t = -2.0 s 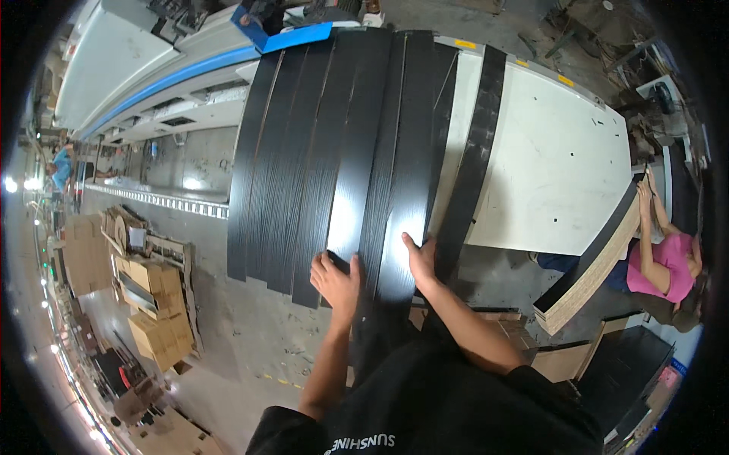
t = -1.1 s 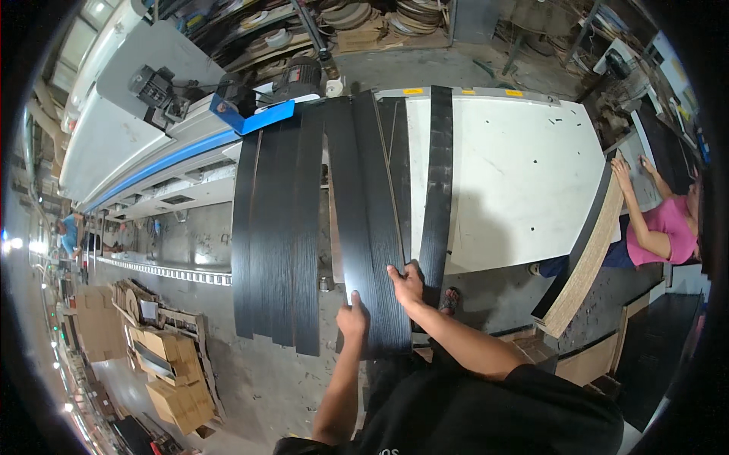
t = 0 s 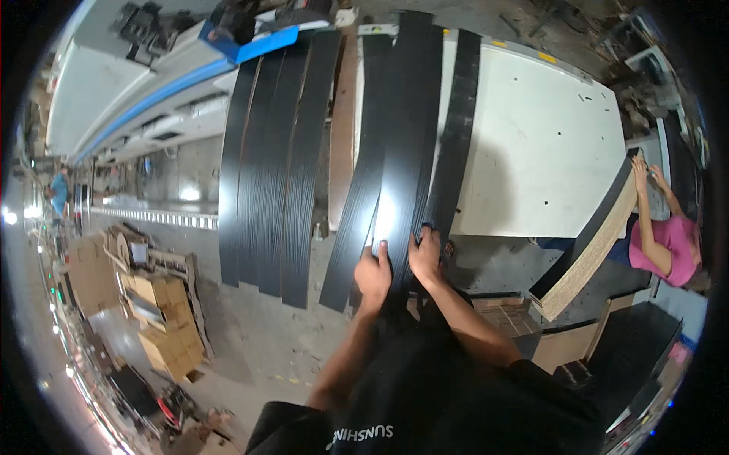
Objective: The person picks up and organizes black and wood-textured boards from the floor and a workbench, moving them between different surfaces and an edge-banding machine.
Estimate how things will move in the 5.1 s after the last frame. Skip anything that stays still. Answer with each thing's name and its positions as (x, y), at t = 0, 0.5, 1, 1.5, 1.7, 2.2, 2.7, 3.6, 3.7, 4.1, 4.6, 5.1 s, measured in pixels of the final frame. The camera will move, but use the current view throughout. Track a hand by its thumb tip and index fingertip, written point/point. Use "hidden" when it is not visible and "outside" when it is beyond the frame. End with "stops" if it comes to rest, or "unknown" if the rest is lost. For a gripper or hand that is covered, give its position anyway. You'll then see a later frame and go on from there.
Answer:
stack of black boards: (408, 165) (415, 176) (419, 167) (423, 173) (428, 168) (437, 158) (439, 158) (456, 142) (469, 141) (518, 129) (528, 137) (525, 144)
black board: (364, 182) (364, 182) (364, 182) (364, 182) (364, 182) (408, 141) (498, 109) hidden hidden hidden hidden hidden
stack of black boards: (253, 171) (253, 171) (253, 171) (253, 171) (253, 171) (253, 171) (253, 171) (253, 171) (253, 171) (253, 171) (253, 171) (272, 151)
left hand: (384, 243)/(373, 254) (388, 242)/(379, 249) (395, 261)/(377, 253) (408, 259)/(386, 247) (389, 236)/(358, 221) (369, 266)/(336, 246) (436, 218)/(398, 197) (452, 179)/(439, 168) (474, 171)/(458, 158) (528, 152)/(506, 131) (516, 164)/(491, 140) (240, 200)/(212, 208)
right hand: (412, 233)/(422, 231) (413, 228)/(420, 227) (399, 229)/(410, 224) (413, 218)/(408, 219) (407, 222)/(412, 218) (424, 222)/(435, 215) (442, 213)/(432, 213) (441, 227)/(442, 211) (458, 217)/(456, 203) (492, 220)/(515, 201) (485, 230)/(515, 207) (426, 247)/(438, 222)

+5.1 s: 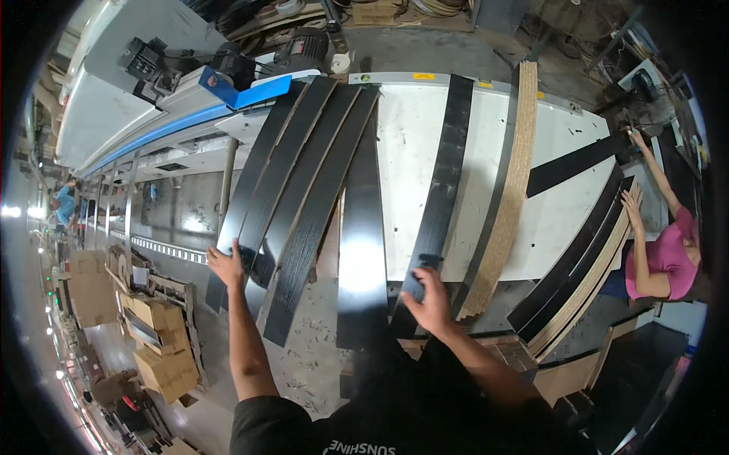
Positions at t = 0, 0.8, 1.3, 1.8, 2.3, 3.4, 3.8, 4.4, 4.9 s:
stack of black boards: (509, 193) (509, 193) (509, 193) (509, 193) (509, 193) (509, 193) (509, 193) (507, 182) (524, 173)
stack of black boards: (264, 199) (288, 196) (299, 194) (332, 211) (357, 204) (443, 168) (462, 157) (483, 171) (487, 190)
black board: (316, 210) (334, 214) (364, 201) (367, 218) hidden hidden hidden hidden hidden
left hand: (235, 241)/(209, 247) (246, 226)/(245, 234) (270, 222)/(265, 227) (322, 234)/(311, 242) (346, 295)/(339, 296) (451, 186)/(440, 180) (478, 176)/(451, 163) (496, 189)/(471, 177) (538, 187)/(525, 156)
right hand: (405, 295)/(418, 271) (328, 251)/(330, 255) (359, 259)/(389, 249) (372, 280)/(395, 273) (366, 286)/(360, 287) (470, 270)/(496, 255) (470, 294)/(493, 269) (462, 290)/(483, 271) (489, 304)/(505, 286)

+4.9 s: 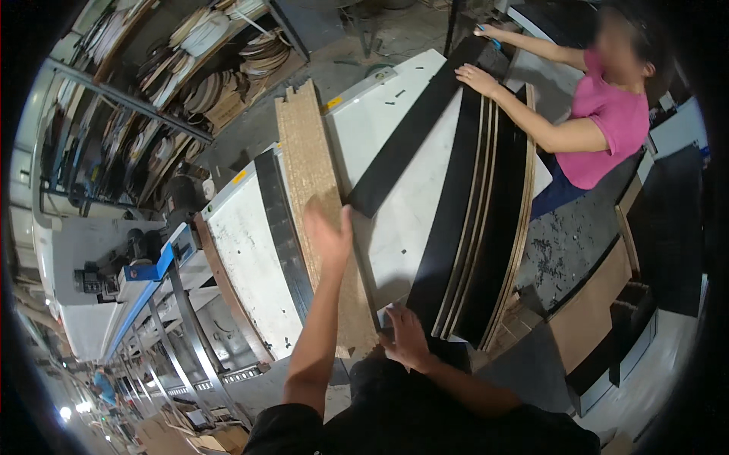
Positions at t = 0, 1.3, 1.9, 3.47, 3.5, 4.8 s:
scuffed black board: (285, 245) (285, 245) (285, 245) (337, 365) (331, 363) hidden
bundle of black boards: (412, 127) (385, 158) (263, 227) (275, 286) (274, 293) (227, 389)
black board: (518, 216) (521, 223) (520, 234) hidden hidden hidden
left hand: (350, 211)/(315, 198) (363, 251)/(336, 229) (296, 348)/(267, 333) (314, 381)/(284, 368) (311, 385)/(281, 372) (275, 436)/(281, 433)
right hand: (380, 335)/(390, 309) (508, 273)/(519, 273) (506, 260)/(508, 259) (338, 380)/(341, 362) (313, 384)/(318, 362) (222, 400)/(228, 392)

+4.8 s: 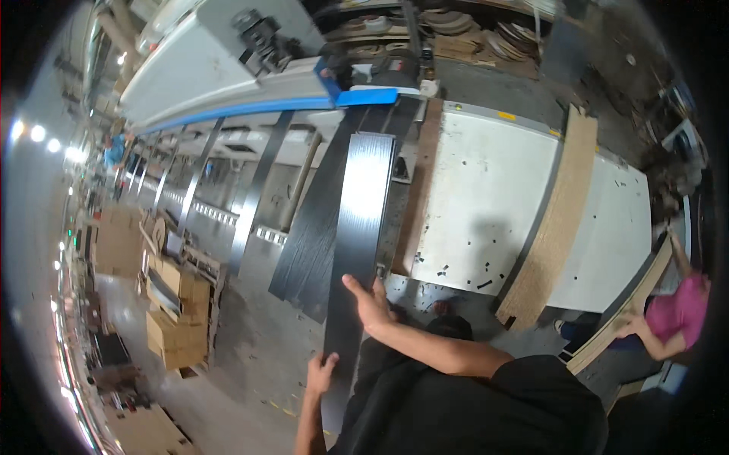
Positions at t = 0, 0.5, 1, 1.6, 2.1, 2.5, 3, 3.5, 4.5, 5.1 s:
bundle of black boards: (355, 267) (257, 305) (210, 321) (214, 344) (189, 345) (178, 362) (169, 375) (195, 381) (160, 324) (172, 325)
left hand: (336, 351)/(335, 350) (274, 361)/(284, 375) (248, 382)/(263, 395) (249, 397)/(260, 406) (219, 392)/(225, 398) (205, 407)/(221, 411) (198, 412)/(209, 416) (187, 409)/(195, 417) (167, 363)/(173, 373) (166, 347)/(175, 355)
right hand: (348, 277)/(353, 272) (224, 234)/(221, 222) (168, 245)/(173, 253) (173, 287)/(175, 289) (156, 294)/(158, 296) (144, 312)/(145, 314) (134, 335)/(140, 339) (129, 270)/(136, 263) (148, 282)/(151, 285) (169, 268)/(173, 262)

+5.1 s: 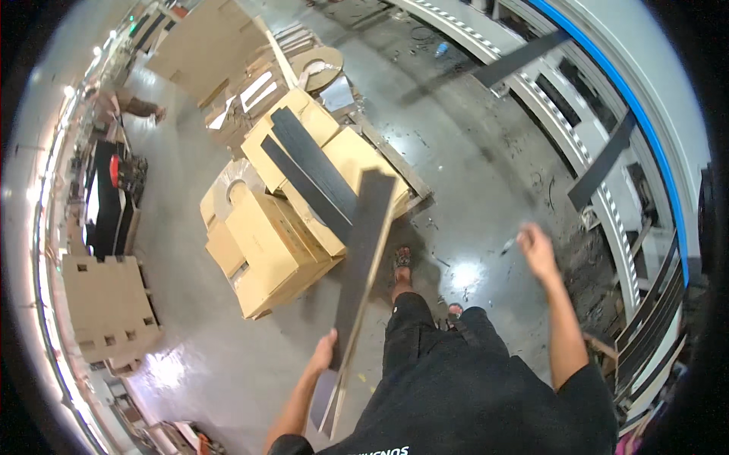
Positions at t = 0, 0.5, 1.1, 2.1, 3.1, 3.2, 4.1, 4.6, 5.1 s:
bundle of black boards: (357, 284) (307, 186) (323, 172) hidden hidden hidden hidden hidden hidden
black board: hidden hidden hidden (655, 382) (659, 368) (658, 363) (655, 372) (654, 370) (651, 366)
black board: hidden hidden hidden hidden (666, 312) (662, 317) (668, 339) stops
left hand: (332, 331)/(338, 344) (294, 175)/(297, 196) (350, 178)/(338, 182) (607, 355)/(609, 348) (633, 325)/(617, 321) (633, 325)/(617, 325) (639, 350)/(628, 348) (633, 350)/(623, 343) (634, 353)/(623, 353)
right hand: (521, 237)/(525, 228) (541, 321)/(541, 321) (473, 401)/(471, 398) (579, 403)/(578, 400) (621, 387)/(623, 393) (619, 385)/(619, 389) (622, 390)/(618, 390) (620, 388)/(613, 392) (618, 383)/(611, 385)

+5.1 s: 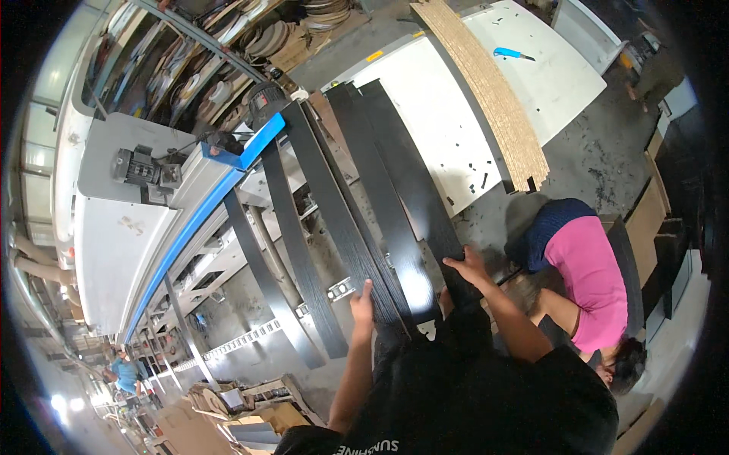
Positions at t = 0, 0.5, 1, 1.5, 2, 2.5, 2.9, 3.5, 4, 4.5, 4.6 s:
stack of black boards: (345, 222) (356, 218) (371, 207) (395, 199) (405, 176) (392, 155) (394, 138) (407, 121) (414, 127) stops
black board: (416, 188) (419, 184) (418, 179) (412, 158) hidden hidden hidden hidden hidden hidden hidden
black board: (296, 250) (296, 250) (296, 250) (296, 250) (296, 250) (296, 250) (296, 250) (296, 250) (296, 250) (320, 206) (320, 204)
black board: (265, 279) (265, 279) (265, 279) (265, 279) (265, 279) (265, 279) (265, 279) (265, 279) (265, 279) (307, 231) (307, 228)
black board: (188, 332) (188, 332) (188, 332) (188, 332) (188, 332) (188, 332) (188, 332) (188, 332) (271, 244) (253, 230) (253, 225)
left hand: (364, 280)/(370, 291) (384, 281)/(373, 290) (393, 272)/(388, 287) (437, 271)/(419, 269) (418, 209)/(431, 209) (424, 178)/(410, 182) (425, 144)/(392, 143) (396, 173)/(361, 174) (290, 268)/(295, 279) (311, 254)/(315, 266) (313, 248)/(318, 261)
right hand: (445, 261)/(461, 250) (446, 258)/(455, 252) (445, 254)/(457, 256) (445, 263)/(452, 254) (457, 273)/(464, 251) (463, 239)/(462, 230) (459, 215)/(459, 224) (442, 220)/(459, 182) (362, 227)/(372, 219) (362, 218)/(370, 223) (360, 218)/(369, 223)

